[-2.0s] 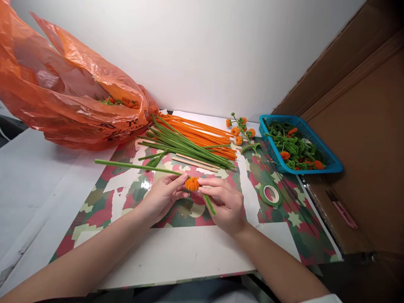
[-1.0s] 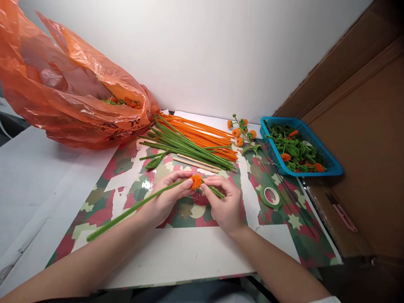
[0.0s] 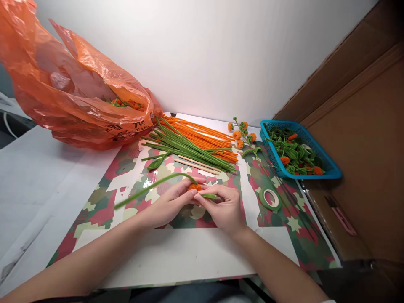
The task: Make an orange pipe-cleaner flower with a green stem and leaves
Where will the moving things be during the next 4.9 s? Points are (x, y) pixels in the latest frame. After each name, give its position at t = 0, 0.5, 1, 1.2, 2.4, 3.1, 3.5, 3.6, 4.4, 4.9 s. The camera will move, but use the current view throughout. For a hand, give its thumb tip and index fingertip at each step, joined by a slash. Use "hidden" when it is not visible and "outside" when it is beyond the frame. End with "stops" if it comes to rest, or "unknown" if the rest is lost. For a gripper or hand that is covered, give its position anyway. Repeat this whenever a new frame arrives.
orange pipe-cleaner flower with green stem: (195, 188) (194, 199) (194, 195) (197, 187) (194, 192) (195, 186) (195, 188) (194, 190) (195, 193) (195, 196)
left hand: (202, 190)/(206, 189) (201, 192)/(198, 201) (197, 182)/(193, 198) (195, 180)/(197, 189) (203, 197)/(205, 203) (201, 192)/(202, 181) (202, 193)/(204, 185) (202, 195)/(205, 187) (196, 187)/(202, 191) (201, 192)/(203, 200)
right hand: (197, 195)/(196, 197) (197, 191)/(199, 193) (195, 193)/(195, 194) (202, 187)/(202, 189) (203, 198)/(198, 193) (205, 191)/(201, 193) (203, 189)/(201, 194) (202, 189)/(201, 195) (208, 187)/(202, 190) (202, 197)/(193, 201)

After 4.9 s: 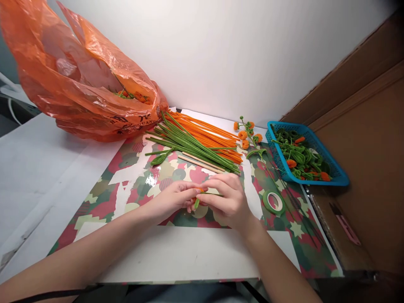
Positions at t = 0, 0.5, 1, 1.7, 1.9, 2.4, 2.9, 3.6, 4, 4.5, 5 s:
left hand: (205, 191)/(206, 199) (203, 191)/(210, 192) (204, 188)/(198, 203) (202, 195)/(210, 189) (201, 195)/(210, 183) (204, 191)/(200, 194) (202, 190)/(200, 193) (203, 189)/(199, 192) (204, 188)/(198, 185) (201, 195)/(197, 194) (201, 197)/(202, 198)
right hand: (206, 196)/(197, 199) (208, 199)/(203, 196) (205, 197)/(204, 198) (203, 194)/(211, 206) (203, 190)/(209, 203) (203, 191)/(211, 204) (204, 193)/(207, 206) (203, 192)/(207, 199) (209, 188)/(213, 184) (204, 192)/(203, 189) (210, 185)/(206, 187)

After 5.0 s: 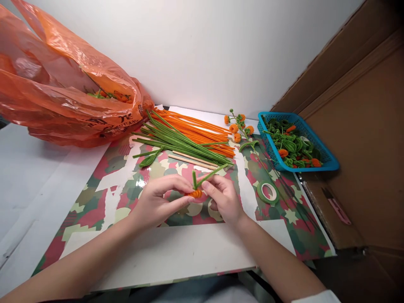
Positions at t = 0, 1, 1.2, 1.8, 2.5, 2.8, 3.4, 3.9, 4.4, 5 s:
orange pipe-cleaner flower with green stem: (196, 194) (192, 194) (194, 194) (187, 187) (187, 190) (187, 192) (189, 184) (183, 186) (188, 190) (190, 180)
left hand: (192, 196)/(192, 197) (192, 183)/(194, 181) (196, 188)/(199, 186) (191, 189)/(191, 186) (194, 192)/(190, 190) (195, 191)/(188, 193) (196, 188)/(195, 180) (195, 187)/(198, 189) (189, 185)/(195, 196) (190, 185)/(186, 179)
right hand: (200, 183)/(197, 185) (199, 192)/(190, 195) (198, 189)/(194, 191) (186, 203)/(198, 180) (199, 189)/(194, 190) (196, 193)/(192, 194) (198, 186)/(198, 186) (188, 207)/(188, 188) (197, 196)/(192, 198) (214, 173)/(225, 172)

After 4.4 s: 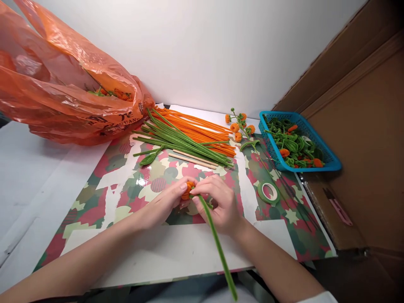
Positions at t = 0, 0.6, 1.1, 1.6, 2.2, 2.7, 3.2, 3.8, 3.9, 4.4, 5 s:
orange pipe-cleaner flower with green stem: (189, 189) (191, 179) (195, 188) (195, 189) (195, 186) (195, 186) (190, 185) (192, 179) (192, 180) (193, 182) (195, 187)
left hand: (189, 184)/(195, 195) (191, 184)/(187, 178) (190, 191)/(193, 191) (190, 193)/(191, 196) (189, 190)/(190, 186) (194, 185)/(197, 179) (196, 191)/(196, 180) (194, 183)/(192, 175) (195, 185)/(191, 177) (196, 187)/(191, 183) (192, 182)/(193, 189)
right hand: (198, 196)/(193, 197) (215, 173)/(226, 172) (193, 190)/(194, 189) (196, 190)/(196, 191) (200, 186)/(196, 187) (202, 185)/(195, 187) (192, 193)/(192, 186) (204, 188)/(202, 186) (205, 186)/(204, 180) (192, 191)/(199, 181) (192, 193)/(193, 185)

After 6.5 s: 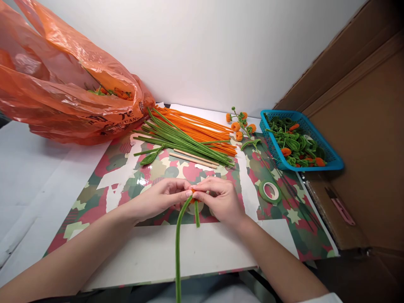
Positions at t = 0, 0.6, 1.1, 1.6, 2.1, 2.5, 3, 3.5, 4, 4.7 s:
orange pipe-cleaner flower with green stem: (193, 192) (196, 189) (197, 188) (195, 184) (187, 192) (185, 197) (184, 196) (182, 199) (187, 199) (193, 184)
left hand: (197, 194)/(191, 202) (195, 190)/(195, 193) (193, 187)/(195, 191) (198, 186)/(194, 186) (193, 188)/(192, 187) (192, 186)/(191, 187) (189, 184)/(189, 186) (189, 181)/(192, 179) (193, 181)/(195, 171) (195, 184)/(191, 184)
right hand: (192, 194)/(189, 189) (197, 186)/(195, 182) (200, 184)/(199, 181) (201, 187)/(195, 177) (188, 204)/(191, 200) (185, 214)/(198, 215) (176, 227)/(171, 225) (193, 197)/(189, 194) (194, 191)/(192, 193) (198, 185)/(195, 186)

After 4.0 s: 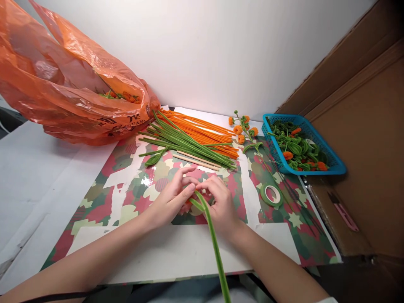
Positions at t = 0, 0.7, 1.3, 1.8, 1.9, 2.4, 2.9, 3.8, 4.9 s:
orange pipe-cleaner flower with green stem: (190, 199) (196, 185) (196, 187) (197, 188) (196, 189) (197, 189) (197, 190) (199, 192) (199, 187)
left hand: (196, 182)/(197, 173) (198, 185)/(194, 185) (201, 186)/(202, 187) (201, 188)/(205, 186) (202, 189)/(205, 188) (202, 191)/(202, 192) (204, 197)/(202, 189) (197, 188)/(200, 179) (201, 190)/(201, 188)
right hand: (197, 192)/(194, 194) (201, 186)/(197, 187) (198, 191)/(199, 195) (202, 187)/(203, 195) (201, 189)/(200, 198) (201, 192)/(200, 208) (200, 189)/(208, 204) (202, 187)/(207, 205) (201, 191)/(200, 206)

